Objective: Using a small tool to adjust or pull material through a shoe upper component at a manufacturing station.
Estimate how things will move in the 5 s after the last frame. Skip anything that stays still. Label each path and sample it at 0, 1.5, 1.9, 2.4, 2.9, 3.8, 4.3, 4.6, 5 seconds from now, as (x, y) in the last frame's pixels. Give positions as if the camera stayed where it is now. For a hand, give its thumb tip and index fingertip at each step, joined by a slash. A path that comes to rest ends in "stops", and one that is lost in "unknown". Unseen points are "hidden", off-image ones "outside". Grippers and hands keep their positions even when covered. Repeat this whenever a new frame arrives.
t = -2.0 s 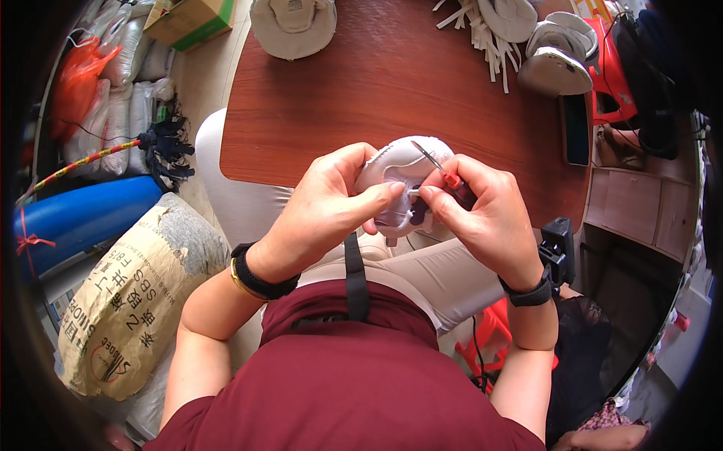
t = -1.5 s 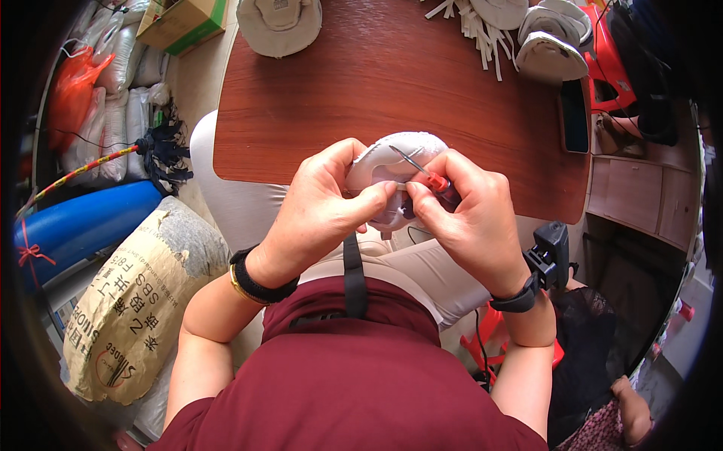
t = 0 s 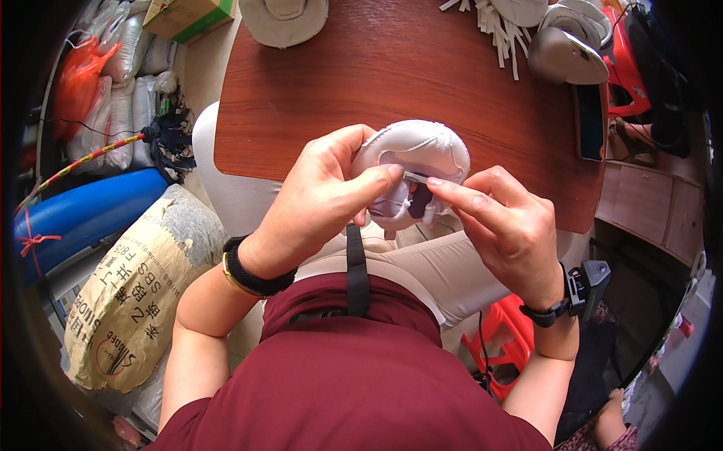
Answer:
white and lilac shoe upper: (413, 173) (415, 169) (405, 164) (412, 161) (402, 160) (402, 182) (400, 175) (396, 172) (395, 171)
red-handled screwdriver: (441, 188) (439, 179) (426, 170) (423, 166) (418, 155) hidden hidden hidden hidden
flat white lace: (415, 177) (416, 166) (407, 158) hidden hidden (401, 172) (394, 162) hidden hidden
left hand: (404, 167)/(399, 160) (412, 158)/(407, 146) (400, 140)/(398, 135) (400, 146)/(394, 141) (383, 143)/(386, 138) (383, 155)/(390, 150) (376, 149)/(384, 146) stops
right hand: (460, 207)/(435, 182) (462, 202)/(434, 173) (455, 197)/(426, 165) (428, 188)/(419, 162) (420, 173)/(419, 161) (422, 178)/(417, 170) (411, 169)/(407, 156) (409, 175)/(410, 163) (408, 173)/(409, 167)

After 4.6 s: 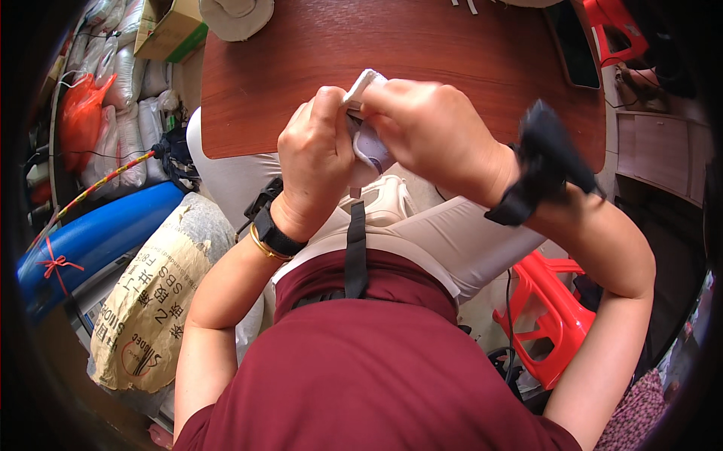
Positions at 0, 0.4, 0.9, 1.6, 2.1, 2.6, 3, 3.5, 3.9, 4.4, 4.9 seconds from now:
white and lilac shoe upper: (366, 130) (365, 129) (361, 118) (375, 113) (370, 114) (322, 75) (373, 129) (362, 134) (380, 140) (379, 144) (366, 137)
red-handled screwdriver: hidden hidden hidden (385, 124) (395, 133) (406, 144) (432, 77) (402, 112) (408, 64) (435, 14) (394, 85)
flat white lace: hidden hidden hidden (376, 118) (360, 108) (342, 97) (358, 115) (378, 138) (377, 128) (379, 98) (359, 115)
left hand: (341, 109)/(345, 105) (339, 110)/(343, 106) (337, 109)/(339, 103) (351, 110)/(358, 100) (354, 101)/(362, 93) (307, 76)/(306, 59) (355, 159)/(358, 151) (347, 164)/(368, 157) (358, 170)/(364, 161) (354, 173)/(354, 162) (338, 163)/(326, 149)
right hand: (379, 129)/(377, 117) (379, 129)/(377, 121) (373, 129)/(373, 110) (409, 143)/(393, 118) (378, 124)/(370, 106) (446, 180)/(426, 143) (439, 92)/(425, 63) (383, 134)/(386, 119) (378, 94)/(379, 83) (399, 38)/(392, 32) (399, 103)/(367, 72)

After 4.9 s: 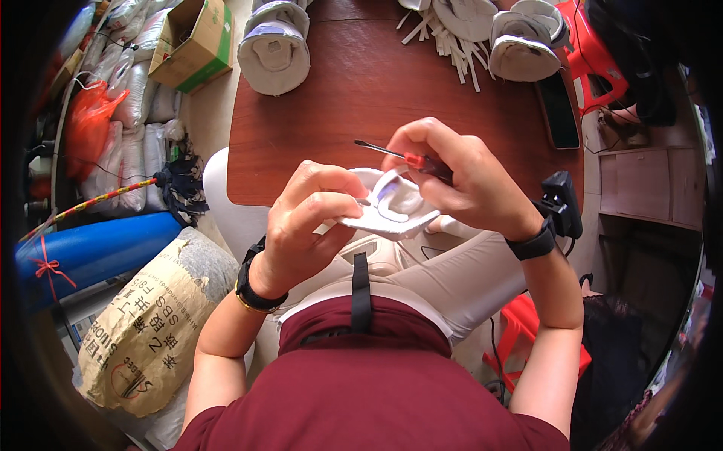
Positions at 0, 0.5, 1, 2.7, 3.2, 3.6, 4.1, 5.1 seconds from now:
white and lilac shoe upper: (390, 203) (383, 204) (395, 208) (370, 171) (371, 170) (369, 177) (365, 174) (363, 181)
red-handled screwdriver: (415, 160) (416, 169) (441, 181) (413, 178) (427, 180) (433, 177) (421, 178) (398, 205)
flat white lace: (384, 184) (385, 183) (390, 180) (387, 164) (389, 163) (401, 172) (383, 168) (358, 170)
left hand: (363, 222)/(360, 212) (359, 214)/(350, 204) (363, 210)/(360, 193) (374, 205)/(383, 187) (379, 205)/(380, 178) (377, 215)/(376, 186) (371, 212)/(371, 184) (350, 213)/(355, 185)
right hand: (416, 175)/(394, 148) (402, 202)/(392, 160) (418, 194)/(427, 154) (390, 188)/(396, 187) (395, 172)/(405, 171) (404, 170)/(405, 171) (390, 183)/(396, 158) (375, 220)/(378, 201)

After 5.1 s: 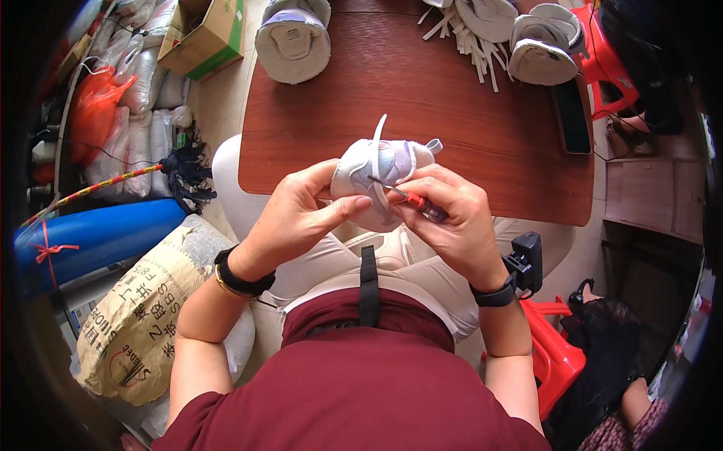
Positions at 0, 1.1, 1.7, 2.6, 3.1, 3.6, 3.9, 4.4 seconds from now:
white and lilac shoe upper: (382, 175) (387, 156) (387, 156) (389, 153) (381, 153) (383, 155) (381, 155) (383, 139)
red-handled screwdriver: (416, 201) (428, 187) (420, 185) (422, 184) (418, 209) (415, 207) (414, 206) (390, 167)
flat white lace: (377, 163) (394, 183) (392, 182) (395, 181) (398, 196) (402, 203) (400, 204) (391, 182)
left hand: (367, 206)/(372, 178) (378, 176)/(383, 150) (383, 179)/(384, 154) (386, 180)/(386, 154) (378, 176)/(376, 151) (380, 186)/(380, 162) (381, 185)/(380, 161) (372, 167)/(373, 146)
right hand: (392, 215)/(396, 196) (400, 195)/(408, 197) (399, 192)/(410, 201) (400, 191)/(413, 200) (426, 219)/(416, 192) (419, 222)/(407, 194) (419, 221)/(408, 191) (406, 202)/(394, 169)

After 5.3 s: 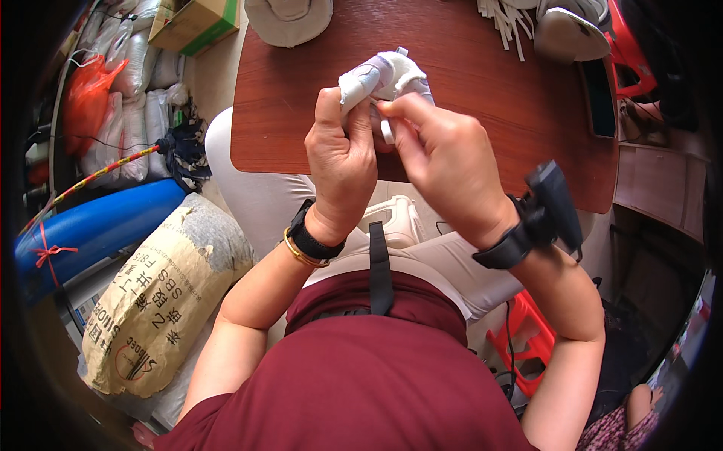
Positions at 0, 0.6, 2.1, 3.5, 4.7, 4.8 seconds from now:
white and lilac shoe upper: (382, 88) (371, 84) (370, 78) (405, 175) (423, 180) (425, 180)
red-handled screwdriver: (382, 106) hidden hidden (447, 158) hidden hidden
flat white lace: (385, 127) (381, 122) hidden (435, 176) (433, 120) (432, 123)
left hand: (366, 99)/(367, 91) (361, 94)/(362, 85) (349, 95)/(352, 88) (395, 207)/(413, 206) (418, 194)/(410, 169) (420, 196)/(411, 170)
right hand: (395, 133)/(388, 108) (389, 117)/(382, 108) (368, 128)/(373, 111) (424, 194)/(427, 164) (443, 91)/(447, 89) (436, 96)/(441, 95)

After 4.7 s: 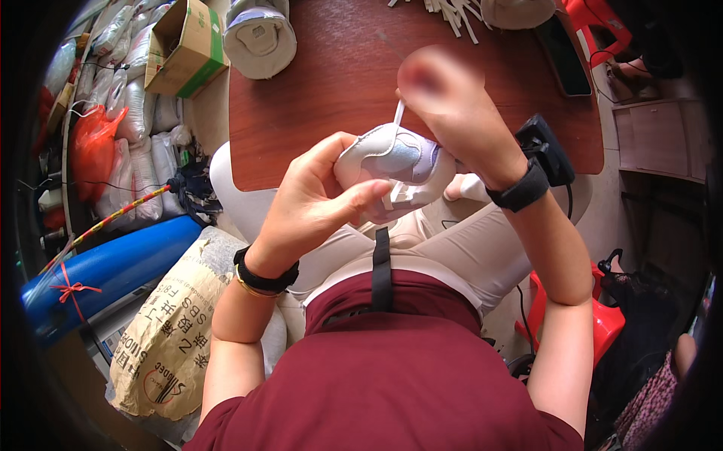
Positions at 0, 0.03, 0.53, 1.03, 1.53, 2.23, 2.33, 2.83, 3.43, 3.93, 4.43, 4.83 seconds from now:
white and lilac shoe upper: (393, 167) (396, 166) (371, 147) (377, 140) (389, 135) (389, 148) (387, 152) (379, 159) (385, 162) (378, 144) (381, 134) (382, 137)
red-handled screwdriver: hidden hidden (428, 150) (429, 128) (488, 134) (426, 173) (419, 181) (430, 189) (431, 148) (443, 159) (437, 150) (435, 146)
flat white lace: (399, 114) (397, 116) (385, 165) (391, 161) (400, 179) (400, 192) (398, 193) (400, 196) (402, 191) (404, 155) (398, 160) (403, 154)
left hand: (388, 179)/(381, 160) (391, 180)/(383, 161) (357, 148)/(362, 127) (377, 150)/(373, 129) (371, 154)/(371, 126) (365, 175)/(373, 151) (367, 180)/(378, 155) (367, 183)/(379, 166) (387, 181)/(392, 150) (364, 156)/(372, 136) (384, 151)/(387, 123) (389, 152)/(392, 127)
right hand: (401, 86)/(405, 83) (395, 91)/(401, 90) (407, 159)/(415, 147) (400, 158)/(415, 130) (456, 137)/(463, 129) (421, 178)/(417, 164) (423, 183)/(414, 169) (424, 189)/(413, 172) (404, 173)/(409, 139) (409, 168)/(423, 136) (412, 165)/(424, 135) (412, 161)/(427, 128)

